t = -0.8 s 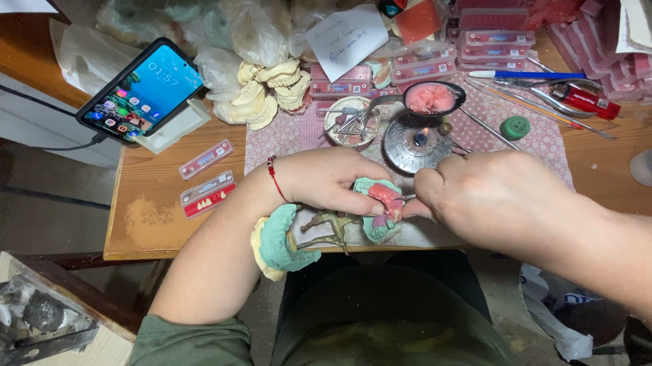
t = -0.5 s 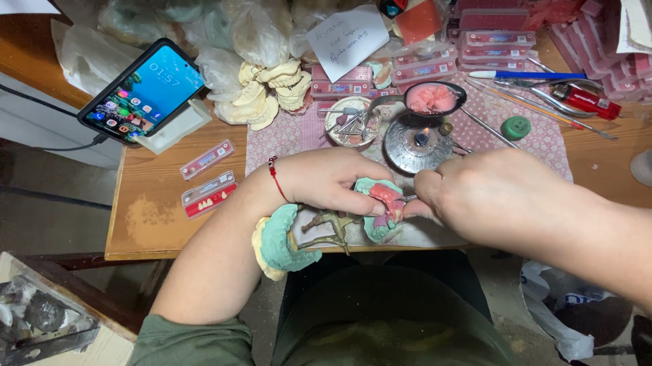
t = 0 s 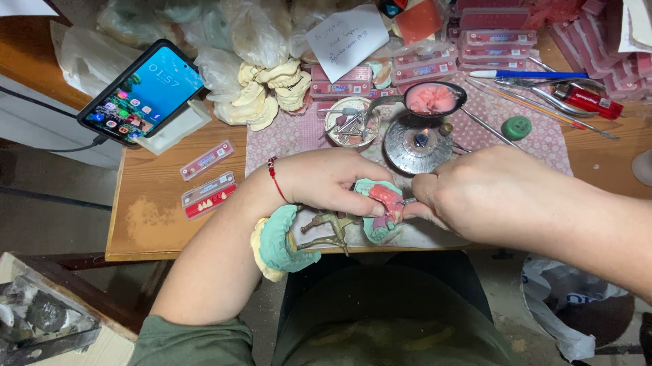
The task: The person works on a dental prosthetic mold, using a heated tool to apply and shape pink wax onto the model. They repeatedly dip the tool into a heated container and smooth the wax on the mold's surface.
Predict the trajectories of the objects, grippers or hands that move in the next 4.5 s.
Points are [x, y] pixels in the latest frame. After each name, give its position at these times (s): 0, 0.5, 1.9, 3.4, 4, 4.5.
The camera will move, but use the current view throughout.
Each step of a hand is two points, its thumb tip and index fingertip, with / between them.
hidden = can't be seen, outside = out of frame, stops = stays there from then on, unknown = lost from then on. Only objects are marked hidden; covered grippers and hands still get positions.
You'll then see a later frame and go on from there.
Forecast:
dental articulator with green casts and pink wax: [328, 226] [328, 226] [327, 227] [344, 214] [345, 223] [319, 229]
metal wax knife: [407, 200] [408, 202] hidden hidden hidden outside
metal waste bucket with plastic bag liner: [577, 302] [577, 302] [577, 302] [596, 298] [581, 294] [581, 294]
left hand: [380, 214]/[388, 206] [380, 213]/[390, 206] [379, 215]/[392, 207] [356, 199]/[358, 202] [370, 208]/[374, 204] [349, 186]/[362, 173]
right hand: [409, 215]/[446, 200] [408, 216]/[445, 200] [399, 205]/[447, 215] outside outside outside

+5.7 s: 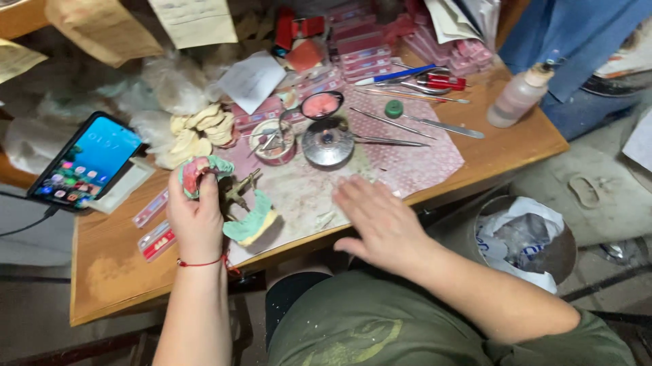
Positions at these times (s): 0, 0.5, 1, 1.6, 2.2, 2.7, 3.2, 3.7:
left hand: [209, 175]/[195, 163] [237, 190]/[212, 164] [108, 245]/[100, 232] [150, 238]/[155, 241] [156, 232]/[156, 243] [159, 232]/[161, 238] [134, 255]/[131, 253] outside
right hand: [333, 248]/[336, 192] [557, 177]/[567, 185] [415, 211]/[413, 197] [161, 306]/[171, 257] [165, 303]/[179, 251] [167, 306]/[178, 251] [165, 304]/[163, 269] [203, 362]/outside

